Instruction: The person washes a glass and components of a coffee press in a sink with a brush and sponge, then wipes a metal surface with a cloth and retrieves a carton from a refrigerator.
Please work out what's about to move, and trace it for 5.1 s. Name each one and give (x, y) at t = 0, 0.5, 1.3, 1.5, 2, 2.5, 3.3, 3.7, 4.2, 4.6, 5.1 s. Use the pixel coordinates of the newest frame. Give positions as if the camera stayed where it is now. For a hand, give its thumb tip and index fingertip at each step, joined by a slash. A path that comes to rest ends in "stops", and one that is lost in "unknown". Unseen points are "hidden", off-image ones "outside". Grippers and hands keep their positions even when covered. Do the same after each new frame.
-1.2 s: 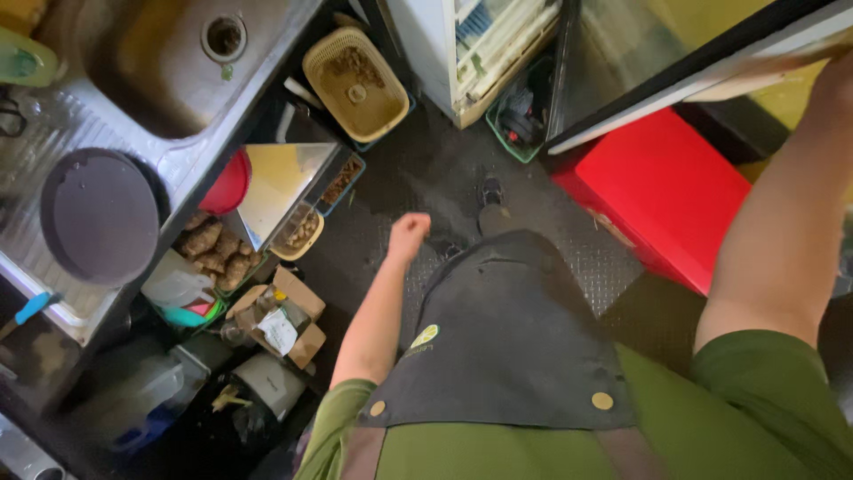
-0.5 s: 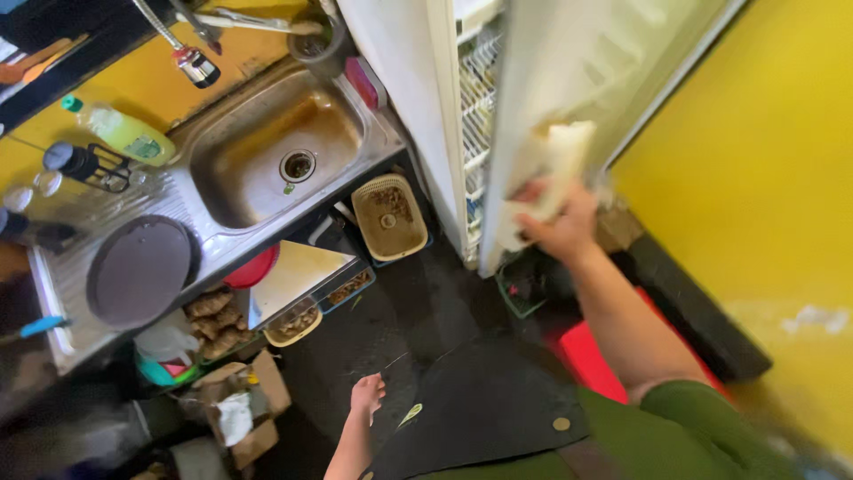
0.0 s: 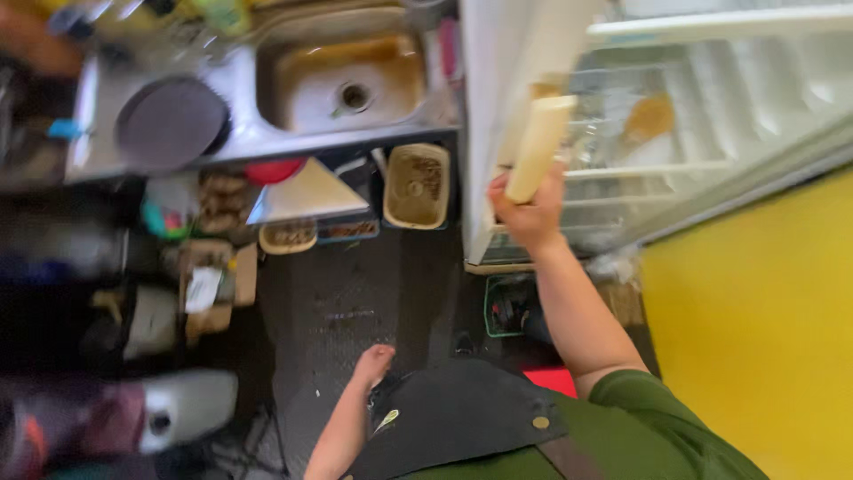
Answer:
glass refrigerator door: (640, 127) (424, 312) hidden hidden hidden hidden hidden hidden hidden hidden hidden
left hand: (399, 343)/(398, 344) (319, 436)/(310, 427) outside outside outside outside outside outside outside outside outside
right hand: (493, 191)/(499, 191) (365, 293)/(351, 265) outside outside outside outside outside outside outside outside outside

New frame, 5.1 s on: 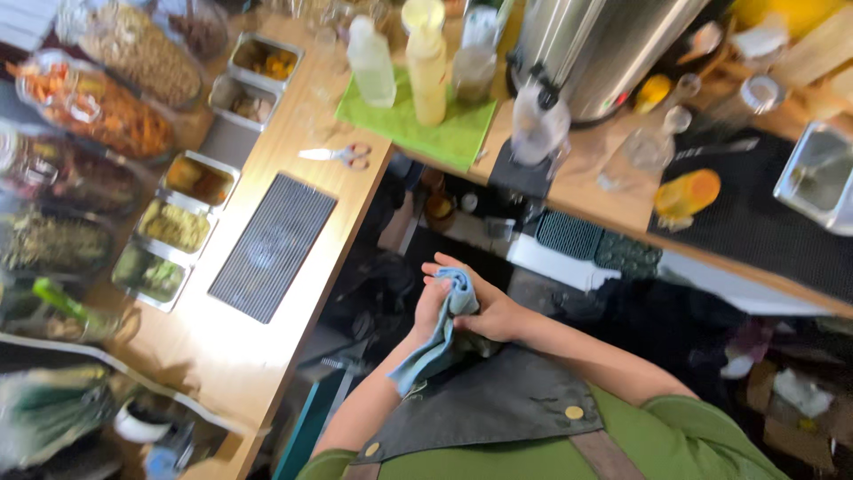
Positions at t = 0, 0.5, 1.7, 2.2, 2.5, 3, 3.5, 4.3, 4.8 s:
light blue cloth: (444, 324) (468, 245) hidden hidden hidden hidden hidden hidden hidden
left hand: (441, 276)/(460, 280) (354, 299)/(387, 279) (327, 271)/(342, 262) (331, 248)/(345, 243) (322, 246)/(338, 242) (332, 275)/(346, 276) (445, 380)/(457, 386) outside outside
right hand: (457, 317)/(447, 259) (487, 227)/(463, 234) unknown

